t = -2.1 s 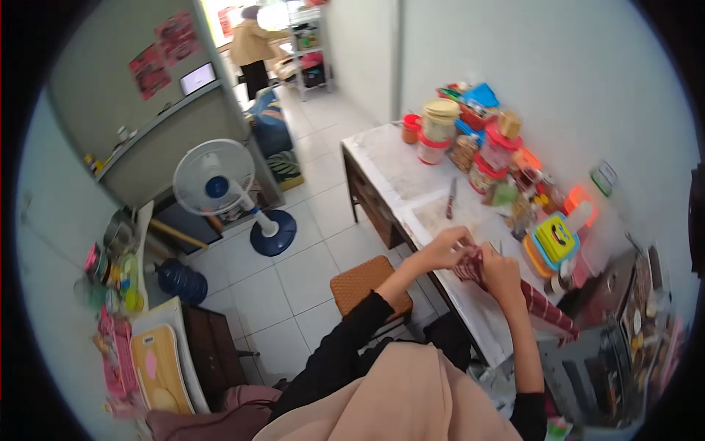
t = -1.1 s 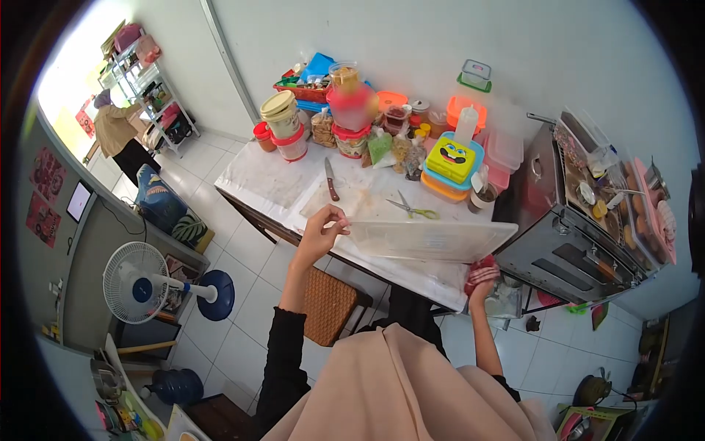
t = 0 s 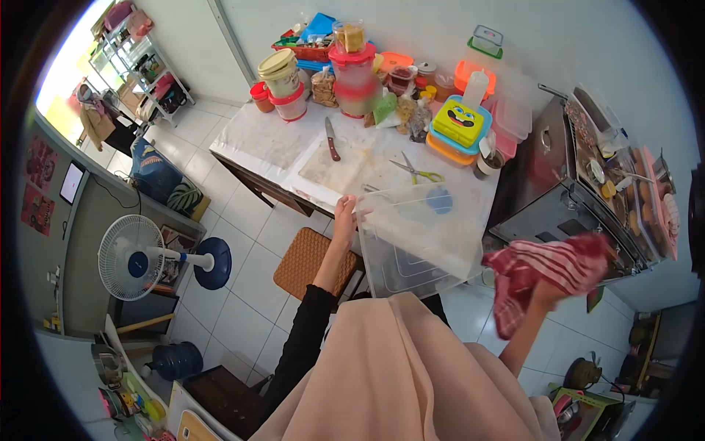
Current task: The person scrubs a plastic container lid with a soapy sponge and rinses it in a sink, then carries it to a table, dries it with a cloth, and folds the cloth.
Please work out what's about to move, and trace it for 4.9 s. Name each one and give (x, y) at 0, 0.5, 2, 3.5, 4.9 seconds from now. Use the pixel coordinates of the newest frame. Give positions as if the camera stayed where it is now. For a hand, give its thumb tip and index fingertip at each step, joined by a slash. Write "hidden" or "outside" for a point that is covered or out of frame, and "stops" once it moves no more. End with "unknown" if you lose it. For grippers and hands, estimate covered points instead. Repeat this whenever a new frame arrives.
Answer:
clear plastic container lid: (421, 237) (423, 238) (415, 219) (412, 224) (408, 231)
red checked cloth: (542, 276) (443, 265) (414, 254) (434, 244) (433, 253)
left hand: (350, 196)/(356, 196) (377, 214)/(381, 205) (358, 218)/(366, 215) (369, 231)/(364, 219) (363, 236)/(366, 230)
right hand: (520, 245)/(529, 232) (417, 258)/(418, 238) (377, 267)/(371, 247) (390, 242)/(388, 230) (393, 270)/(387, 260)

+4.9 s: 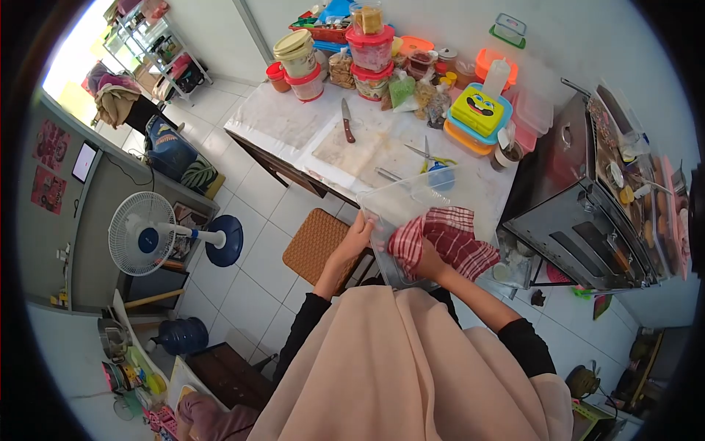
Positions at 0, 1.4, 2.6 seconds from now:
red checked cloth: (443, 243) (470, 254) (432, 280)
right hand: (401, 257)/(395, 246) (485, 235)/(487, 235) (401, 295)/(398, 285)

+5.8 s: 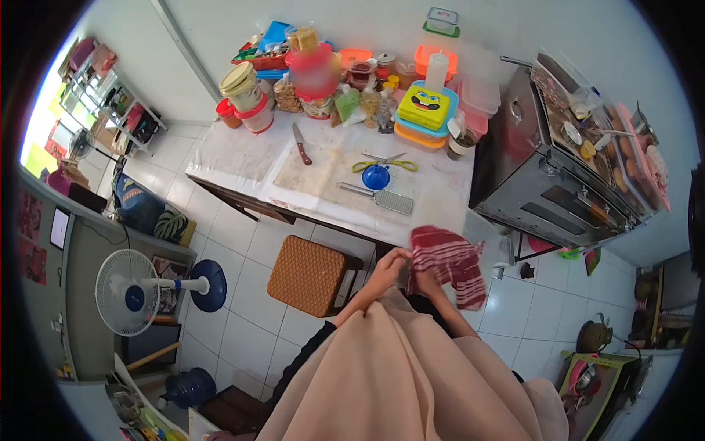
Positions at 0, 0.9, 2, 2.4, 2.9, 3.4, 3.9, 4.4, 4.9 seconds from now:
clear plastic container lid: (436, 220) (437, 232) (394, 234) (394, 254) hidden hidden hidden (372, 257) (393, 238)
red checked cloth: hidden (430, 243) (445, 219) (400, 201) (375, 244) (358, 251) (366, 246) (400, 229) (426, 236)
left hand: (402, 258)/(406, 250) (381, 257)/(385, 248) (358, 271)/(353, 259) (356, 264)/(355, 255) (361, 256)/(356, 251) (364, 254)/(354, 249) (367, 255)/(356, 245) (348, 252)/(353, 256) (352, 259)/(362, 272)

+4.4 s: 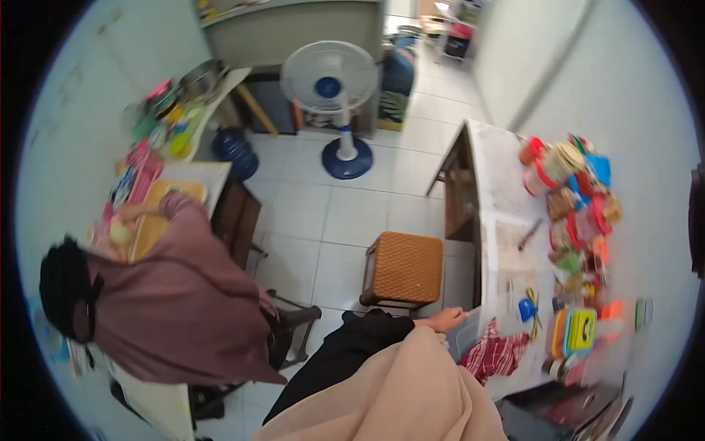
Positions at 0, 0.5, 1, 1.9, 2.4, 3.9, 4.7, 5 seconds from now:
clear plastic container lid: (467, 337) (491, 350) (489, 344) (491, 353) (489, 347) (494, 338) (490, 345) (485, 353)
red checked cloth: (496, 353) (492, 374) (503, 360) (512, 381) (509, 377) (514, 385) (506, 355) (513, 352)
left hand: (469, 316)/(461, 319) (464, 322)/(451, 332) (459, 318)/(449, 327) (462, 324)/(451, 328) (460, 320)/(454, 323) (461, 309)/(450, 313) (461, 308)/(448, 316) (460, 305)/(459, 303)
right hand: (474, 371)/(475, 368) (450, 395)/(459, 390) (478, 373)/(493, 374) (495, 366)/(505, 371) (484, 357)/(495, 359) (502, 374)/(503, 380) (476, 321)/(490, 319) (486, 331)/(487, 325)

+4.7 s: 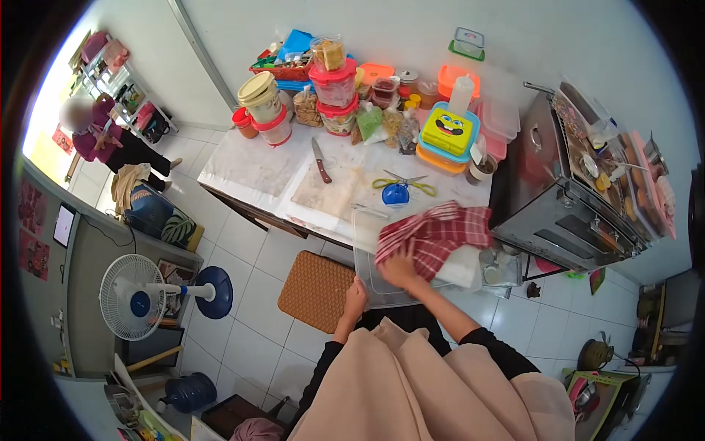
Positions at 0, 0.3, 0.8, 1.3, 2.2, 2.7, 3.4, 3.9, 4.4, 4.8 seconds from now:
clear plastic container lid: (410, 259) (419, 261) (438, 226) (442, 243) (501, 242) (501, 242) hidden hidden hidden hidden
red checked cloth: (432, 237) (426, 240) (436, 267) (431, 252) (399, 244) (471, 166) (430, 235) (438, 237) stops
left hand: (358, 278)/(364, 289) (358, 275)/(357, 271) (390, 247)/(383, 235) (371, 220)/(369, 230) (441, 234)/(430, 212) (408, 84)/(391, 83) (411, 274)/(409, 256) (435, 245)/(431, 222) (419, 241)/(418, 217) (425, 246)/(429, 222)
right hand: (380, 264)/(384, 245) (385, 271)/(381, 264) (469, 242)/(443, 232) (492, 258)/(485, 245) (429, 234)/(426, 219) (558, 143)/(555, 141) (477, 273)/(480, 263) (452, 245)/(462, 227) (459, 247)/(472, 226) (450, 229)/(461, 209)

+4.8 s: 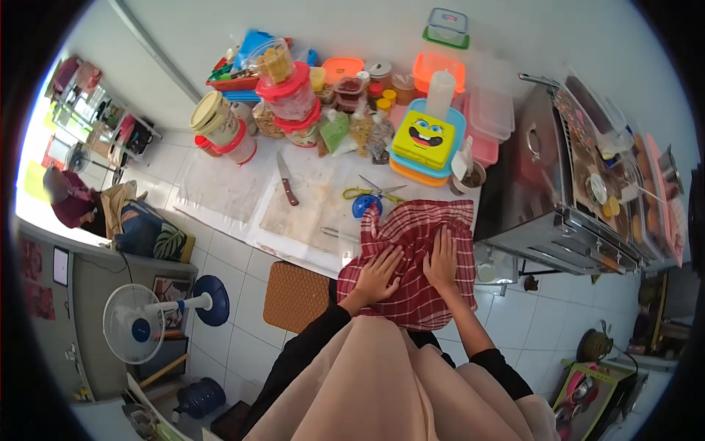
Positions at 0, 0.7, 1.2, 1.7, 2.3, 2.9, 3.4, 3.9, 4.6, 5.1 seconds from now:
red checked cloth: (411, 262) (396, 268) (388, 262) (389, 263) (391, 264) (384, 262) (386, 258) (395, 257) (403, 265) (401, 263)
flat metal grater with handle: (335, 234) (335, 234) (331, 225) (320, 230) (314, 213) stops
left hand: (398, 278)/(401, 252) (371, 263)/(364, 242) (330, 243)/(331, 234) (296, 253)/(288, 247) (347, 255)/(338, 238) (381, 281)/(376, 254) (392, 276)/(379, 242) (390, 263)/(381, 237) (395, 278)/(399, 256) (404, 273)/(402, 248)
right hand: (428, 255)/(441, 232) (410, 258)/(407, 234) (407, 257)/(406, 236) unknown

